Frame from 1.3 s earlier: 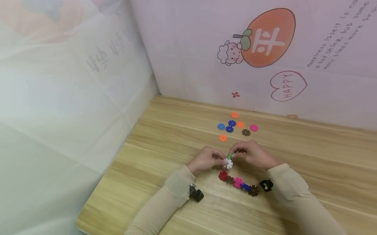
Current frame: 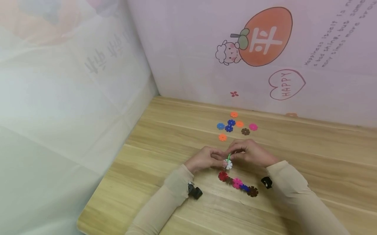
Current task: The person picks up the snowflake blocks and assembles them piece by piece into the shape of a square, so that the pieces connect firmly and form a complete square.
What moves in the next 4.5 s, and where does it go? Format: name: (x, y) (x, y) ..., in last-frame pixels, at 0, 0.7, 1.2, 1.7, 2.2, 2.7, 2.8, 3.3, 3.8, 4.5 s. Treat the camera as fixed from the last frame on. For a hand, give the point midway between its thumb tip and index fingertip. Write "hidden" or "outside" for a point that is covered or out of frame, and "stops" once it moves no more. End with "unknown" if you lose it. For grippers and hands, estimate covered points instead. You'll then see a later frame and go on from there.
brown snowflake block: (245, 131) (245, 131) (245, 131) (244, 134) (236, 145) (228, 150) (228, 151) (226, 154) stops
right hand: (232, 157) (248, 141) (250, 131) (247, 135) (241, 145) (233, 150) (232, 151) (230, 154) (231, 153) (255, 132)

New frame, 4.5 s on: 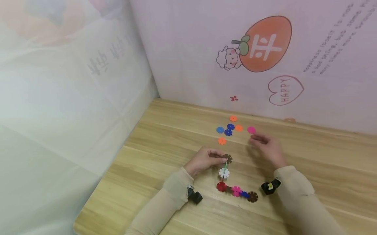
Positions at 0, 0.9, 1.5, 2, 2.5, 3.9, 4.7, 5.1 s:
multicolored snowflake block chain: (224, 173) (224, 172) (224, 172) (224, 174) (225, 175) (225, 178) (227, 182) (227, 183)
green snowflake block: (226, 166) (225, 164) (225, 165) (226, 166) (226, 167) (227, 170) (225, 174) (224, 174)
pink snowflake block: (252, 130) (249, 130) (247, 130) (249, 148) (244, 159) (234, 165) (231, 164) (229, 162)
right hand: (254, 137) (254, 129) (250, 130) (252, 150) (246, 163) (239, 169) (237, 168) (237, 159)

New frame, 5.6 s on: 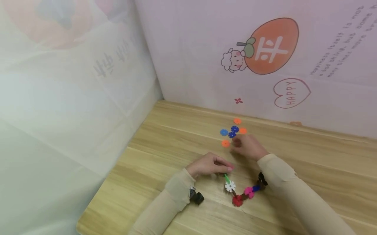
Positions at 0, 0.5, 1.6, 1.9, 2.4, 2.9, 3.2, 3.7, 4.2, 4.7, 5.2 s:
pink snowflake block: (231, 168) (230, 167) (229, 167) (230, 166) (231, 167) (232, 168) (231, 168) (230, 169) (226, 173) (223, 174) (222, 175)
orange snowflake block: (226, 144) (226, 143) (231, 148) (241, 155) (238, 165) (239, 167) (237, 168) (236, 168) (231, 168) (227, 167) (226, 168)
right hand: (235, 145) (229, 144) (235, 148) (244, 154) (243, 164) (243, 165) (241, 167) (239, 167) (235, 164) (235, 160) (249, 139)

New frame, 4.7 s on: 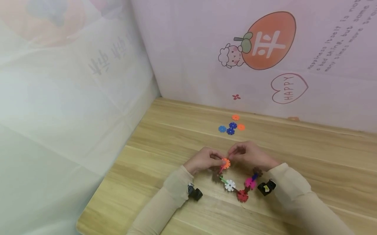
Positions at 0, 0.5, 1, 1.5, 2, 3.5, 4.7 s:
green snowflake block: (223, 180) (225, 181) (225, 182) (225, 183) (226, 183) (228, 186) (227, 187)
orange snowflake block: (226, 163) (225, 164) (224, 165) (224, 166) (225, 166) (227, 167) (224, 171)
orange snowflake block: (241, 127) (241, 127) (241, 127) (242, 130) (239, 140) (229, 160) (228, 161)
right hand: (233, 156) (247, 135) (246, 128) (245, 132) (242, 141) (232, 160) (229, 162)

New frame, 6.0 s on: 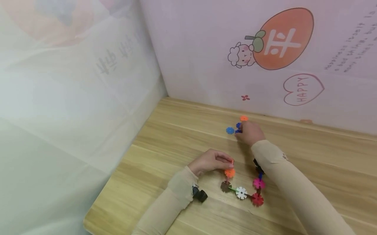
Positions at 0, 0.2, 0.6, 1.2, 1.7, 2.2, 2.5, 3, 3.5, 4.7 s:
dark blue snowflake block: (238, 131) (240, 133) (242, 147) (239, 156) (236, 159) (235, 162) (233, 161) (232, 159) stops
right hand: (242, 134) (243, 134) (245, 146) (241, 154) (239, 157) (238, 161) (236, 160) (240, 148) (251, 136) (243, 126)

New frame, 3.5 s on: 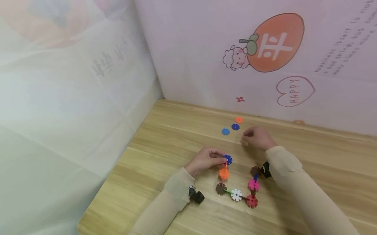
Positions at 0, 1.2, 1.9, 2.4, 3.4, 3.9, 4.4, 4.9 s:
multicolored snowflake block chain: (236, 195) (237, 195) (236, 195) (237, 197) (236, 198) (233, 201) stops
green snowflake block: (229, 192) (229, 192) (229, 193) (229, 194) (229, 195) (225, 197) stops
brown snowflake block: (221, 189) (221, 190) (221, 190) (221, 192) (221, 193) (218, 194) stops
dark blue snowflake block: (227, 159) (227, 160) (228, 161) (230, 162) (230, 164) (229, 166) (227, 168) (225, 167)
dark blue snowflake block: (235, 127) (235, 124) (246, 138) (240, 148) (232, 156) (230, 160) (229, 158) (227, 158)
right hand: (247, 136) (238, 127) (248, 138) (243, 148) (235, 157) (233, 160) (231, 159) (244, 144)

